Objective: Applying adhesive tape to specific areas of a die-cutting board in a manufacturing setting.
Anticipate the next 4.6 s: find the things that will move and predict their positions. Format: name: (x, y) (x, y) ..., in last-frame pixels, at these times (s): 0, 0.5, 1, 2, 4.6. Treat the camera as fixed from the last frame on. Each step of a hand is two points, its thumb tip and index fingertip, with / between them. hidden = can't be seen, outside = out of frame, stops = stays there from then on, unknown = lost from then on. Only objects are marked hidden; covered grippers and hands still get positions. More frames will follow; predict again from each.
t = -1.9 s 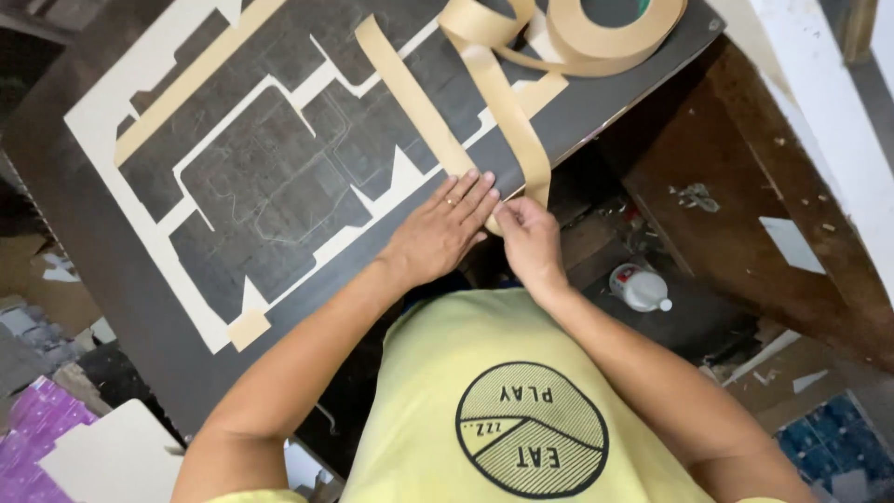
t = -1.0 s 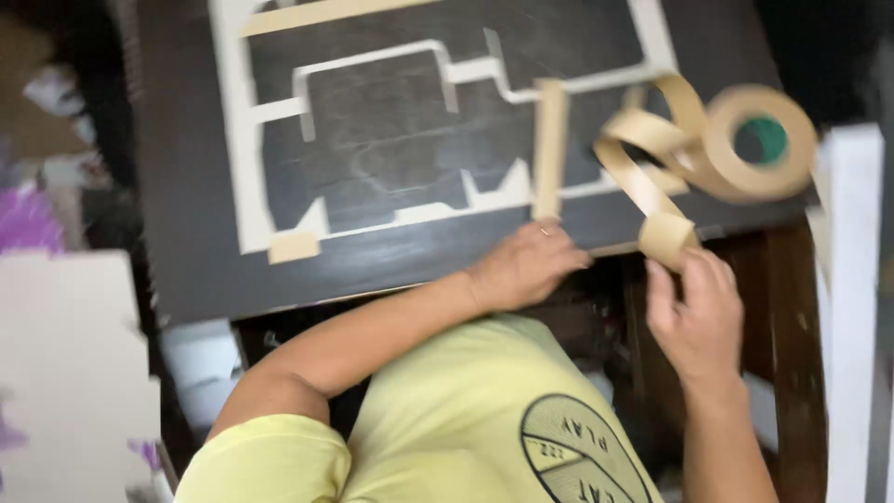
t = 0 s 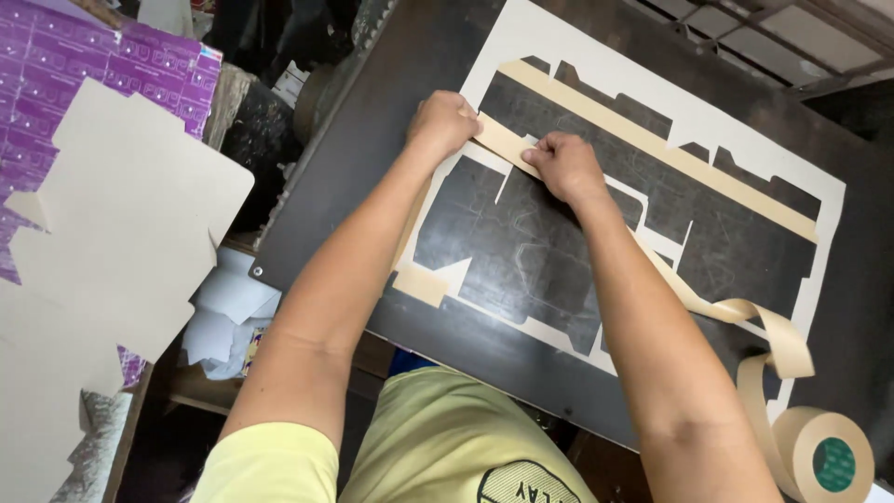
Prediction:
long strip of brown paper tape: (496, 137) (489, 131) (533, 151) (617, 425) outside
left hand: (480, 129)/(472, 120) (471, 120)/(458, 112) (513, 142)/(501, 133) (576, 466)/(621, 464) outside
right hand: (526, 155)/(539, 158) (521, 144)/(529, 149) (582, 175)/(587, 186) (604, 461)/(593, 460) unknown

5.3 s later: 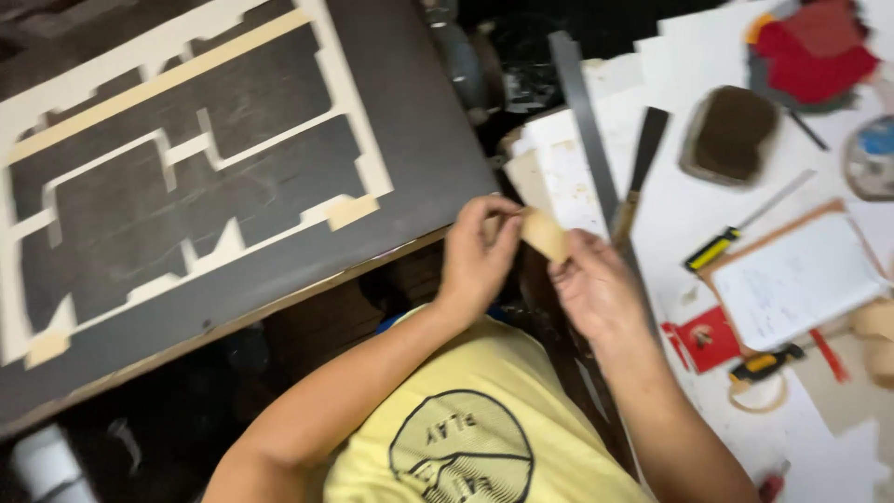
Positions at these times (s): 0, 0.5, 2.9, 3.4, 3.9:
long strip of brown paper tape: (542, 235) hidden (71, 443) (19, 368) (18, 258)
left hand: (521, 218)/(515, 207) (466, 246)/(480, 233) (181, 323)/(157, 311) (47, 316)/(28, 291) outside
right hand: (583, 234)/(579, 232) (865, 62)/(863, 60) unknown

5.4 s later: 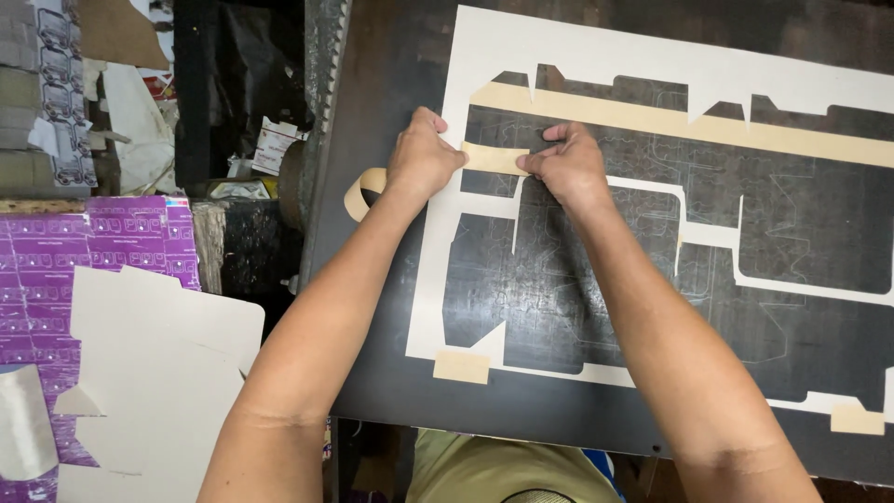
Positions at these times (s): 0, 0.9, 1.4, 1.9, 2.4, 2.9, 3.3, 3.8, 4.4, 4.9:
long strip of brown paper tape: (454, 161) (455, 160) (390, 180) (378, 203) (389, 220) (390, 217) (434, 215) (437, 139) (446, 138) (430, 138)
white die-cut cardboard frame: (707, 235) (707, 235) (707, 235) (707, 235) (707, 235) (707, 235) (707, 235) (701, 230) (695, 243) (688, 237)
left hand: (462, 155)/(439, 128) (462, 158)/(440, 125) (472, 167)/(491, 159) (459, 177)/(416, 132) (450, 171)/(415, 146) (463, 124)/(439, 131) (467, 105)/(439, 110) (491, 97)/(489, 90) (508, 89)/(506, 79) (491, 90)/(489, 74)
right hand: (521, 161)/(546, 135) (521, 163)/(548, 135) (535, 154)/(551, 136) (553, 178)/(554, 157) (543, 154)/(535, 129) (490, 101)/(483, 104) (470, 100)/(470, 103) (546, 115)/(542, 111) (542, 234)/(556, 191) (480, 186)/(508, 138)

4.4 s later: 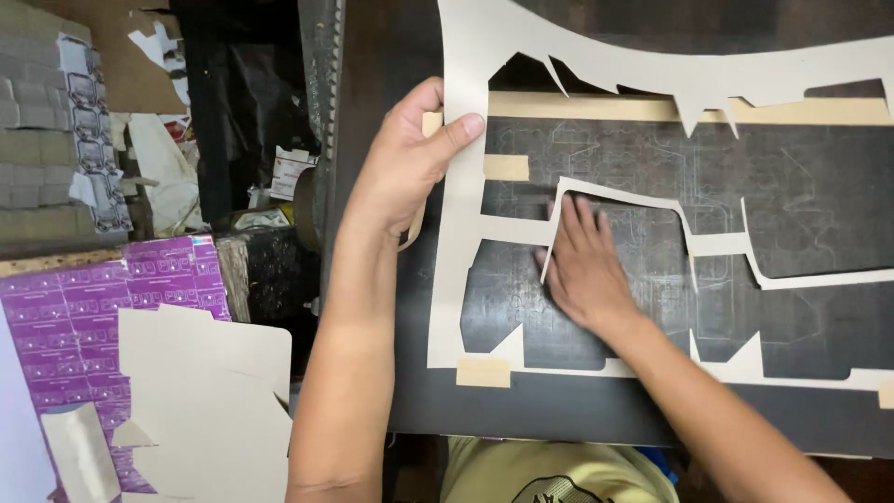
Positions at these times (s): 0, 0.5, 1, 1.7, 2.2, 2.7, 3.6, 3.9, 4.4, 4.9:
long strip of brown paper tape: (422, 175) (404, 178) (404, 198) (553, 413) outside outside outside outside outside outside
white die-cut cardboard frame: (715, 245) (708, 238) (704, 248) (729, 200) stops
left hand: (478, 117)/(477, 106) (460, 122)/(458, 103) (457, 131)/(455, 104) (612, 352)/(601, 309) outside outside unknown
right hand: (546, 248)/(557, 202) (477, 204)/(501, 151) (513, 265)/(522, 217) (810, 462)/(823, 414) outside outside outside outside outside outside

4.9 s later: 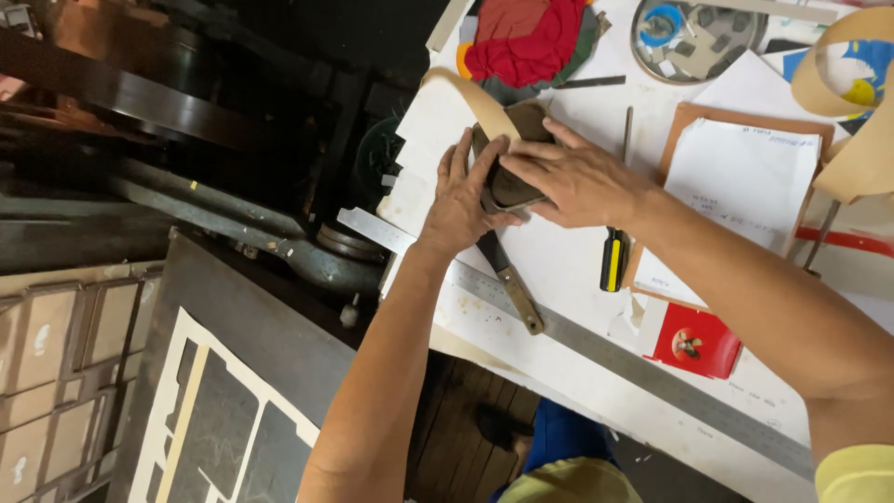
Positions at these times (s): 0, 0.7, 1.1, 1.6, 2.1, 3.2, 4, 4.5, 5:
long strip of brown paper tape: (481, 103) (500, 139) (504, 151) (520, 192) (525, 218) (561, 249) (318, 498) outside outside
left hand: (519, 233)/(503, 141) (517, 238)/(498, 142) (514, 237)/(495, 144) (512, 237)/(493, 145) (507, 237)/(490, 148) (494, 237)/(507, 228) outside outside outside
right hand: (535, 213)/(504, 162) (541, 215)/(508, 172) (544, 211)/(509, 184) (544, 212)/(505, 187) (536, 215)/(502, 188) (541, 214)/(521, 204) unknown

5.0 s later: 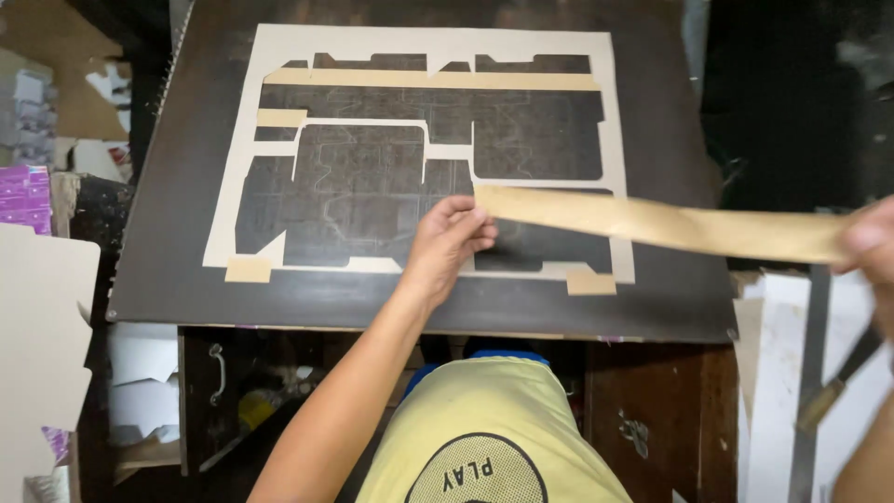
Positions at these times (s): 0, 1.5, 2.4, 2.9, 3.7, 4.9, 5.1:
long strip of brown paper tape: (657, 224) (446, 172) (439, 185) (514, 96) (525, 115) (519, 118) (517, 117)
left hand: (479, 212)/(482, 205) (359, 178)/(362, 174) (352, 198)/(357, 191) (413, 106)/(410, 108) (436, 116)/(428, 124) stops
right hand: (846, 234)/(838, 252) (541, 153)/(549, 153) (532, 168)/(542, 166) (611, 81)/(614, 81) (608, 108)/(614, 109) (601, 110)/(624, 97) (601, 111)/(624, 98)

